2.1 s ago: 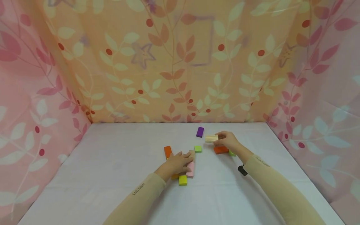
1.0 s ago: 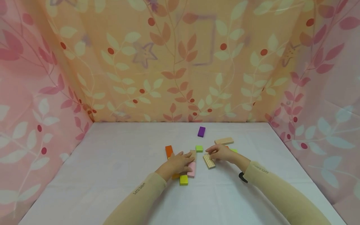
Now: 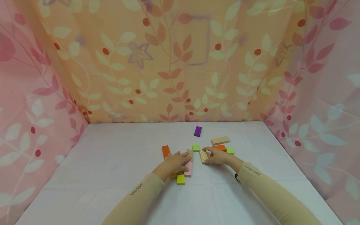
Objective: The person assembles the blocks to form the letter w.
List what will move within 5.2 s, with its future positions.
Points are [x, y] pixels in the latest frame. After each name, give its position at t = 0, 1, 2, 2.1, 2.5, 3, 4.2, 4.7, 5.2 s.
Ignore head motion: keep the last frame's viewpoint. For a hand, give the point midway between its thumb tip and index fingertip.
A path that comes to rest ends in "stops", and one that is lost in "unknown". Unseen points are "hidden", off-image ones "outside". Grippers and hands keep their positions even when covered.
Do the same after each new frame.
purple block: [198, 131] [198, 131] [198, 131] [198, 131] [198, 131] [200, 132] [207, 143] [210, 160] [209, 172]
right hand: [203, 157] [203, 155] [198, 131] [198, 131] [198, 131] [199, 132] [207, 143] [209, 162] [207, 174]

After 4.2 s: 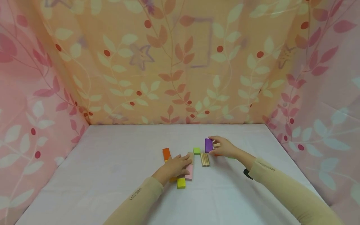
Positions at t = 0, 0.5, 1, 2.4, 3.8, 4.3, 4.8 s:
purple block: [209, 146] [211, 163] [210, 175] [208, 173] stops
light green square block: [232, 154] [232, 154] [232, 154] [232, 154] [232, 154] [232, 154] [229, 163]
right hand: [208, 145] [210, 165] [208, 177] [207, 174] [232, 154] [233, 156] [229, 164]

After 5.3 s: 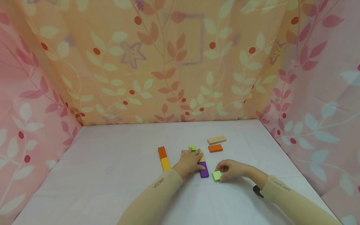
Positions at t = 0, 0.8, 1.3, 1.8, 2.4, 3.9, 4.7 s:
right hand: [217, 177] [215, 179] [215, 179] [214, 179] [214, 174] [223, 140] [229, 137]

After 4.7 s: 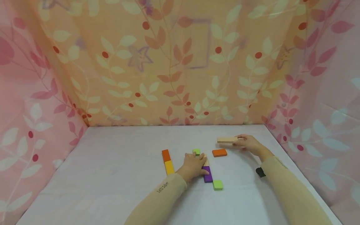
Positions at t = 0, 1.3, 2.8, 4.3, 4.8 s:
long plain wooden block: [227, 140] [226, 167] [224, 170] stops
right hand: [234, 141] [226, 162] [221, 165] [226, 152] [224, 152]

